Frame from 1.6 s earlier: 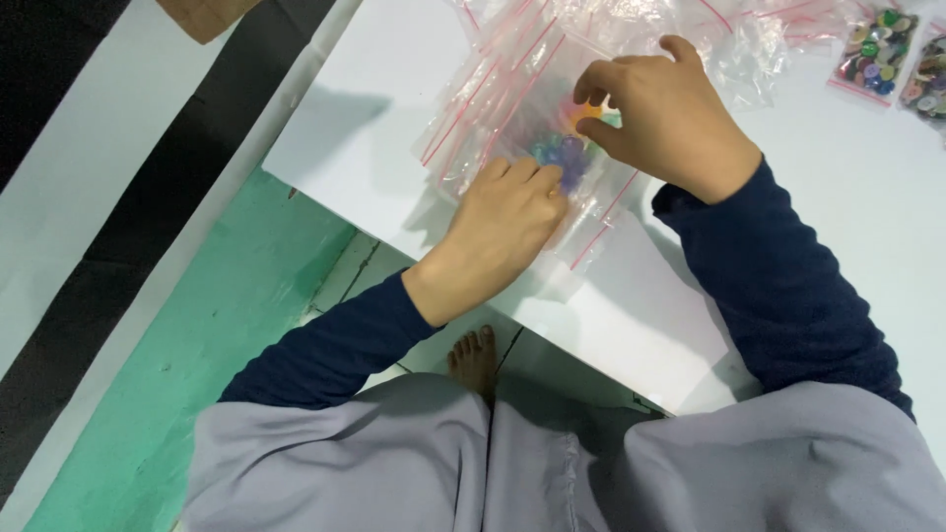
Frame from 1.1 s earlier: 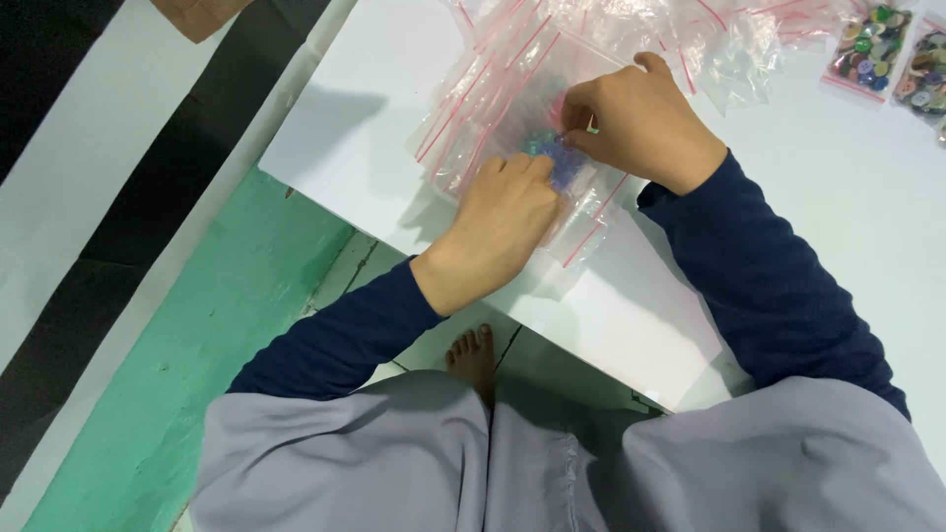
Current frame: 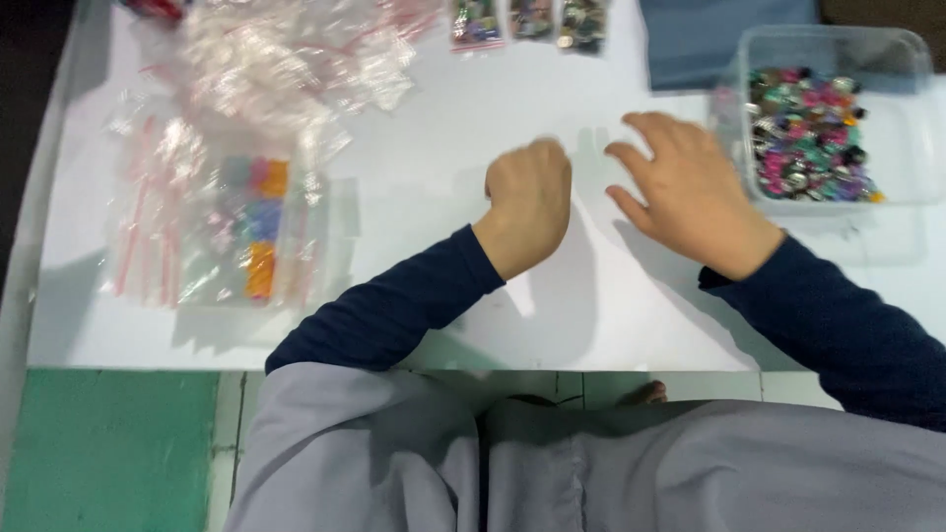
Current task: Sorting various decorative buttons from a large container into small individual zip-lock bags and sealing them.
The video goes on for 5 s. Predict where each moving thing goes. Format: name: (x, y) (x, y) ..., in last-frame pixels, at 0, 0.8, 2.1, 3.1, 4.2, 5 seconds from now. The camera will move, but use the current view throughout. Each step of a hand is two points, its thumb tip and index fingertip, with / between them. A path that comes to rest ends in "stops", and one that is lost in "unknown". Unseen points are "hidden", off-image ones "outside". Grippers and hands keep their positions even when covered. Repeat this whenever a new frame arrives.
handful of mixed buttons: hidden hidden outside (934, 104) (923, 111) hidden
left hand: (526, 197)/(532, 189) (795, 164)/(798, 125) (843, 112)/(870, 72) (878, 98)/(882, 70) (938, 49)/(895, 89) outside/(896, 104)
right hand: (615, 187)/(613, 149) (796, 219)/(837, 97) (895, 106)/(915, 81) outside/(916, 56) (934, 84)/(911, 57) outside/(924, 82)

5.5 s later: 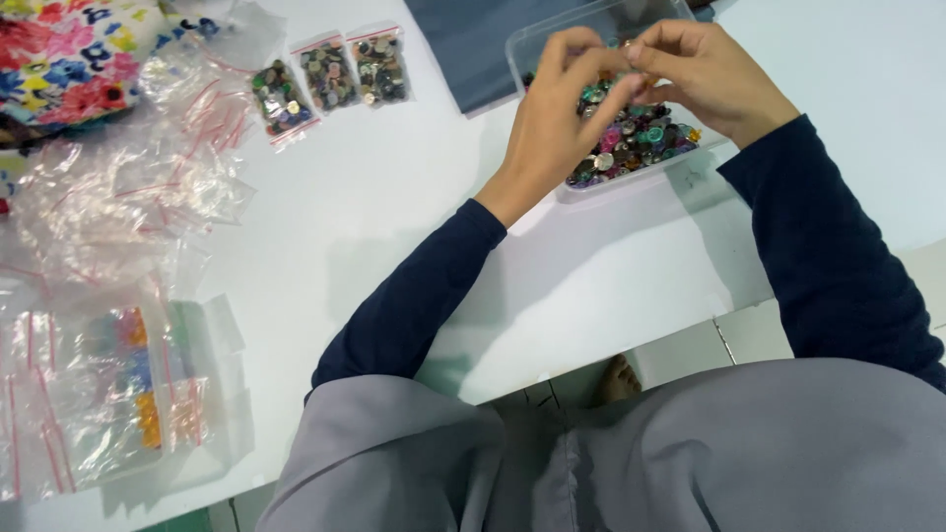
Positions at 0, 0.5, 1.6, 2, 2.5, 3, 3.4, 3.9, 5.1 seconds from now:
teal button: hidden (448, 167) (459, 184) (463, 184) stops
left hand: (634, 87)/(624, 74) (415, 180)/(408, 168) (446, 202)/(422, 173) (536, 143)/(529, 113) (602, 172)/(580, 69) (579, 116)/(573, 112) (585, 117)/(591, 120) (594, 121)/(584, 116) (590, 124)/(581, 127)
right hand: (632, 55)/(627, 60) (455, 182)/(442, 164) (459, 191)/(444, 160) (562, 138)/(548, 83) (602, 158)/(590, 73) (610, 118)/(588, 82) (624, 98)/(615, 82) (627, 111)/(603, 73) (645, 100)/(635, 91)

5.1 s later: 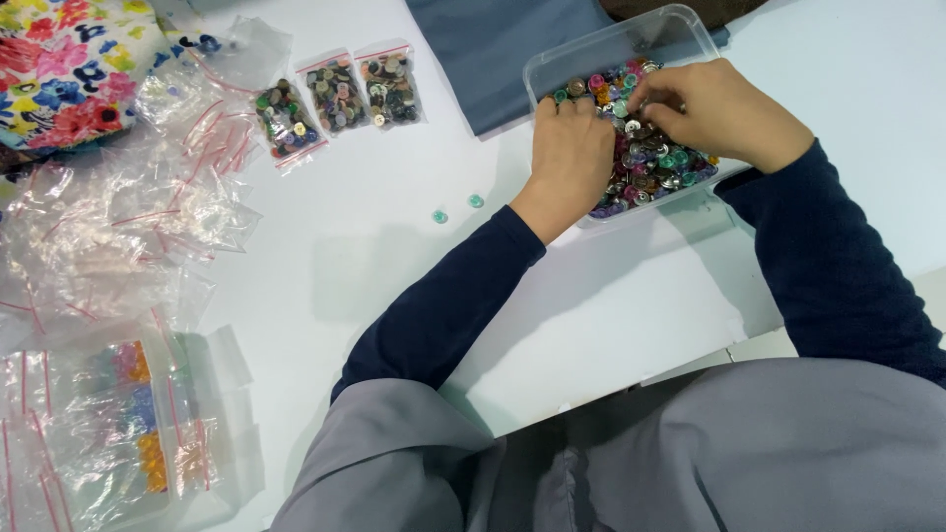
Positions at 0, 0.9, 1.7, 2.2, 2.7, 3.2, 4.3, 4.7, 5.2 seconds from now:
left hand: (594, 137)/(585, 140) (599, 143)/(605, 116) (586, 114)/(600, 93) (390, 170)/(384, 149) (371, 240)/(366, 231) (371, 250)/(367, 229) (383, 177)/(381, 150) (577, 171)/(576, 122) (599, 189)/(588, 130)
right hand: (651, 112)/(640, 103) (687, 140)/(680, 130) (604, 118)/(610, 106) (440, 181)/(422, 169) (410, 233)/(404, 226) (411, 234)/(404, 225) (415, 207)/(395, 161) (619, 181)/(626, 131) (624, 204)/(609, 122)

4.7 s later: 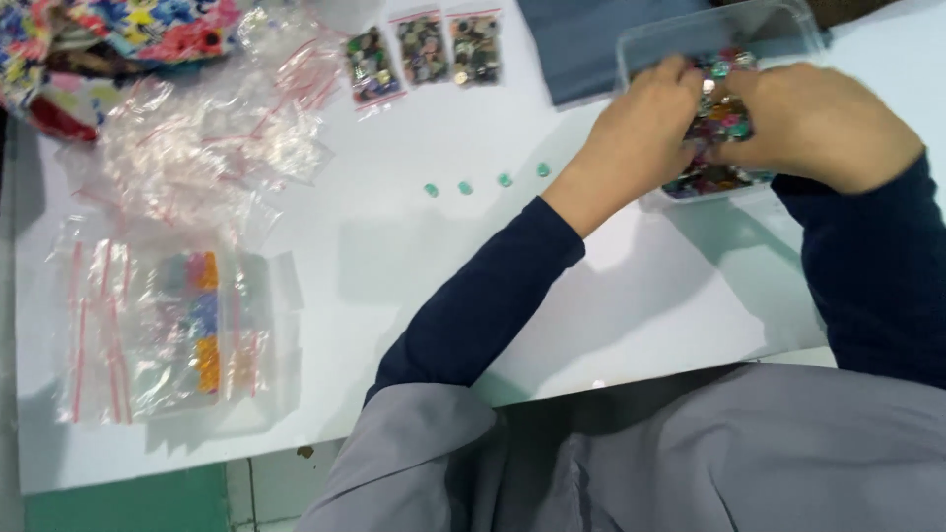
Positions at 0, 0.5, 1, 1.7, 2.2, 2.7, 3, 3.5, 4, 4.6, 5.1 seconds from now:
teal button: hidden hidden hidden hidden hidden hidden hidden (730, 96) (723, 30) (739, 34) (643, 57)
handful of mixed buttons: hidden hidden hidden (787, 82) (797, 78) (799, 90) (806, 89) (807, 87) hidden hidden hidden
left hand: (678, 141)/(690, 87) (694, 168)/(697, 100) (684, 129)/(707, 92) (704, 79)/(743, 41) (735, 92)/(750, 59) (733, 97)/(746, 83) (717, 133)/(732, 106) (724, 104)/(727, 88) (725, 18)/(731, 58) (739, 25)/(720, 72) (635, 62)/(669, 61)
right hand: (722, 159)/(743, 105) (719, 187)/(722, 95) (732, 151)/(722, 92) (822, 86)/(778, 31) (813, 80)/(787, 26) (803, 84)/(783, 48) (799, 81)/(791, 50) (798, 77)/(790, 57) (787, 82)/(763, 56) (731, 125)/(729, 101) (747, 62)/(743, 53)

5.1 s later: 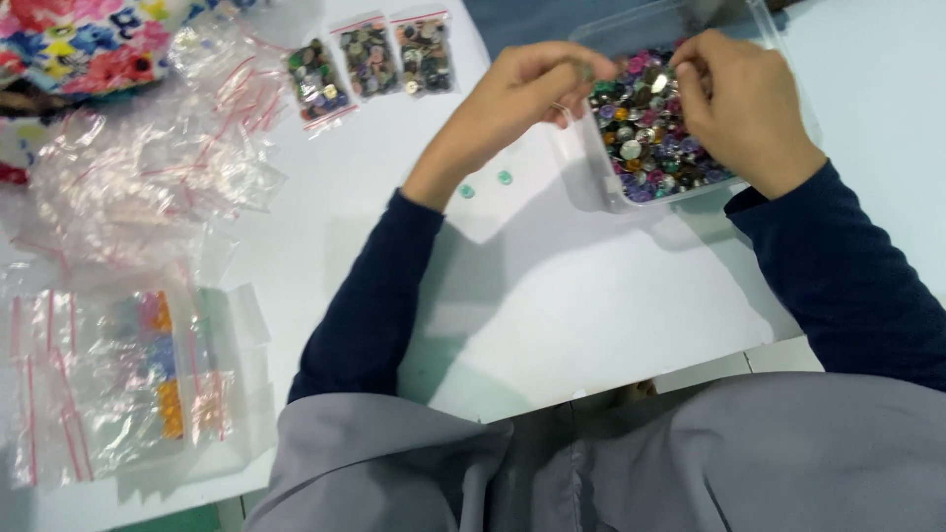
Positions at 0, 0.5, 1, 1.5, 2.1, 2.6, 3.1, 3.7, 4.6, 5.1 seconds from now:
teal button: (585, 71) hidden hidden hidden (474, 198) (477, 196) (480, 204) (482, 212) hidden hidden
teal button: hidden (509, 188) (526, 199) (522, 192) (513, 191) (511, 186) (515, 193) (519, 201) hidden hidden
left hand: (577, 77)/(612, 73) (468, 215)/(468, 208) (469, 201)/(474, 182) (468, 207)/(479, 179) (469, 209)/(476, 181) (475, 205)/(478, 177) (505, 183)/(503, 131) (669, 186)/(658, 128) (670, 104)/(670, 77) (697, 115)/(689, 97)
right hand: (689, 68)/(685, 60) (500, 195)/(496, 182) (505, 198)/(486, 166) (521, 200)/(494, 185) (505, 202)/(491, 191) (506, 195)/(492, 183) (529, 207)/(513, 177) (694, 211)/(677, 112) (719, 125)/(694, 83) (765, 67)/(719, 63)

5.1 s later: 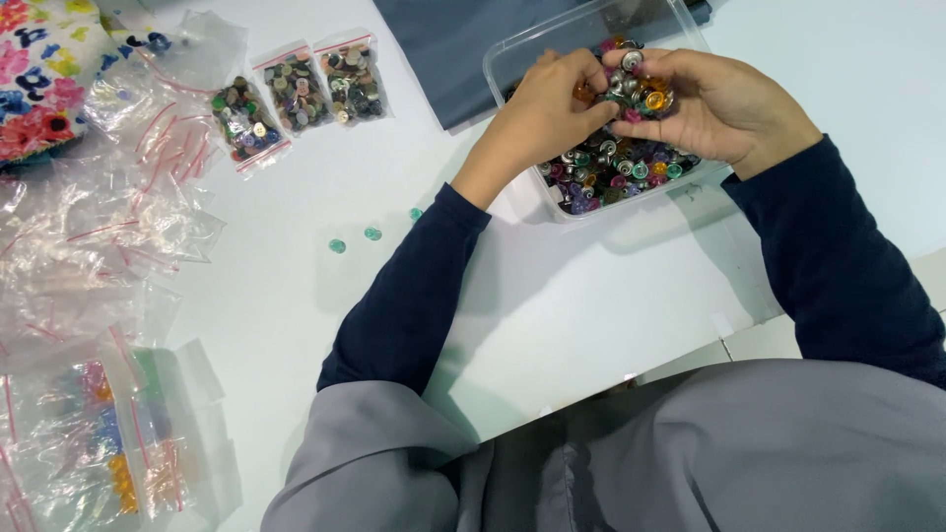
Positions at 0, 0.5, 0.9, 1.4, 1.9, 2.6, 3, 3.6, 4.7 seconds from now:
teal button: hidden hidden (605, 67) hidden hidden hidden hidden hidden (346, 266)
teal button: hidden hidden hidden hidden hidden hidden (599, 151) (617, 66) (391, 250)
left hand: (608, 110)/(598, 95) (599, 66)/(591, 91) (597, 62)/(590, 80) (600, 60)/(592, 97) (600, 61)/(595, 95) (600, 62)/(599, 101) (599, 60)/(595, 100) (596, 76)/(590, 101) (353, 269)/(339, 258)
right hand: (654, 61)/(617, 61) (650, 101)/(612, 57) (640, 94)/(615, 61) (639, 83)/(607, 56) (624, 108)/(607, 95) (626, 108)/(614, 61) (599, 174)/(606, 148) (626, 110)/(616, 105) (387, 252)/(384, 242)

